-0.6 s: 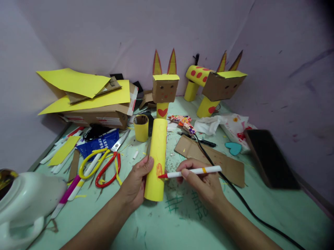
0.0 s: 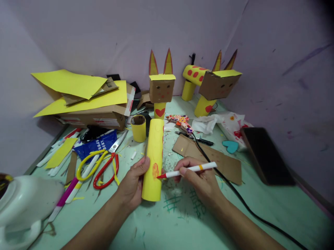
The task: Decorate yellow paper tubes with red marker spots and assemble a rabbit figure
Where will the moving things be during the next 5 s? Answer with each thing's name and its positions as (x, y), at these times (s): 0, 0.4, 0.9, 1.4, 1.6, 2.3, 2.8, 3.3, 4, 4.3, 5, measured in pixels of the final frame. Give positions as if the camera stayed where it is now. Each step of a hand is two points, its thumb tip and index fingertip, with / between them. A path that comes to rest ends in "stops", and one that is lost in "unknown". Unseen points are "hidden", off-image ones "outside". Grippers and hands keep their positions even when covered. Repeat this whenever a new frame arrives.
white marker with red tip: (187, 171) (186, 168) (186, 170) (194, 172) (193, 174) (190, 174) (190, 173) (190, 176) (190, 172) stops
right hand: (178, 167)/(174, 172) (177, 167)/(174, 172) (177, 168)/(174, 173) (184, 170)/(181, 169) (181, 172)/(178, 176) (179, 171)/(175, 174) (180, 171)/(176, 173) (179, 173)/(176, 179) (180, 169)/(177, 173) (180, 170)/(177, 176) (180, 168)/(176, 174)

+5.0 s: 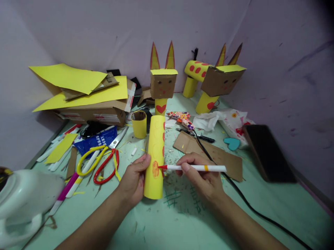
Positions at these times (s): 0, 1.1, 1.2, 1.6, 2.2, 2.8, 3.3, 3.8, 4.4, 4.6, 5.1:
white marker with red tip: (192, 168) (190, 172) (190, 172) (192, 169) (191, 169) (189, 171) (198, 169) (201, 175) (197, 177) (198, 173) (196, 173)
left hand: (152, 156)/(157, 153) (152, 155)/(158, 154) (152, 155)/(158, 154) (152, 155)/(158, 154) (152, 155)/(157, 154) (152, 155)/(157, 154) (159, 157)/(160, 153) (162, 159)/(161, 154) stops
right hand: (181, 164)/(177, 169) (179, 169)/(176, 176) (179, 170)/(176, 177) (181, 166)/(178, 173) (180, 166)/(176, 173) (178, 169)/(174, 176) (187, 166)/(181, 171) (187, 170)/(180, 175) (185, 172)/(179, 182) (186, 168)/(179, 176) (183, 170)/(178, 175)

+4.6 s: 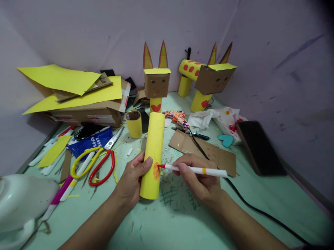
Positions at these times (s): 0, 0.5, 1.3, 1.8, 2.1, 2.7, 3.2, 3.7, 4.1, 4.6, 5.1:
right hand: (179, 166)/(173, 174) (177, 167)/(171, 173) (175, 169)/(170, 176) (175, 169)/(171, 177) (173, 170)/(169, 179) (175, 170)/(170, 179) (175, 167)/(171, 178) stops

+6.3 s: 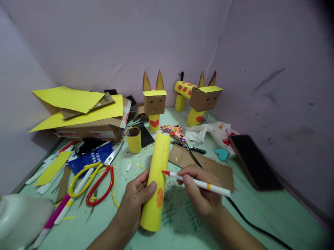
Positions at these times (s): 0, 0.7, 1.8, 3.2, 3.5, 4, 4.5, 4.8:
long yellow paper tube: (157, 181) (156, 181) (153, 180) (154, 180) (148, 180) (149, 177) (156, 179) (157, 180)
white marker with red tip: (195, 183) (191, 185) (187, 179) (187, 180) (200, 163) (199, 162) (198, 168) (197, 172)
left hand: (160, 181)/(162, 170) (160, 180)/(162, 173) (154, 176)/(158, 173) (153, 176)/(158, 174) (146, 174)/(158, 174) (146, 170)/(159, 169) (154, 176)/(157, 172) (156, 178)/(157, 171)
right hand: (183, 177)/(177, 179) (181, 179)/(175, 185) (176, 178)/(172, 180) (178, 176)/(175, 180) (197, 156)/(191, 160) (196, 155)/(191, 160) (191, 163)/(186, 167) (185, 170)/(183, 169)

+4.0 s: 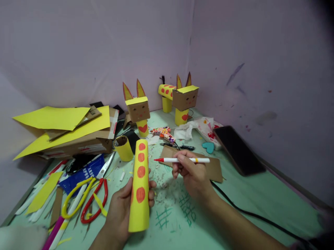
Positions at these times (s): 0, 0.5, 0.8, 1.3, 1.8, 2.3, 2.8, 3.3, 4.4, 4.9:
long yellow paper tube: (140, 183) (147, 184) stops
white marker with red tip: (182, 160) (181, 167) (182, 170) (180, 176) (178, 179) (178, 175) (177, 176) (177, 175) (182, 172) (178, 166)
left hand: (138, 177)/(150, 174) (145, 181)/(148, 177) (146, 184)/(148, 176) (148, 183)/(151, 174) (148, 183)/(152, 173) (148, 183)/(152, 176) (147, 183)/(152, 175) (148, 183)/(151, 175) (145, 182)/(150, 175) (143, 180)/(148, 177)
right hand: (178, 155)/(175, 160) (174, 163)/(171, 167) (171, 171)/(169, 170) (170, 174)/(166, 177) (168, 176)/(166, 185) (168, 174)/(164, 177) (168, 173)/(166, 180) (167, 173)/(165, 177) (170, 169)/(169, 175) (174, 161)/(172, 167)

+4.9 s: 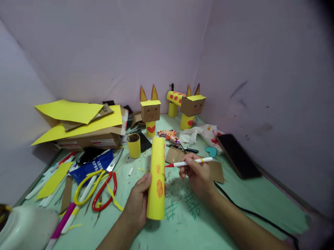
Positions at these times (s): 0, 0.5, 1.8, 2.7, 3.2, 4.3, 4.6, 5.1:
white marker with red tip: (189, 162) (192, 163) (193, 167) (197, 169) (196, 169) (188, 171) stops
left hand: (154, 174)/(158, 172) (156, 175)/(160, 173) (159, 175)/(162, 173) (158, 174)/(162, 174) (157, 173)/(163, 173) (162, 174)/(163, 172) (160, 174)/(161, 173) (159, 173)/(161, 173)
right hand: (186, 158)/(183, 163) (187, 159)/(185, 164) (187, 163)/(182, 168) (189, 164)/(184, 169) (187, 164)/(182, 169) (180, 168)/(177, 174) stops

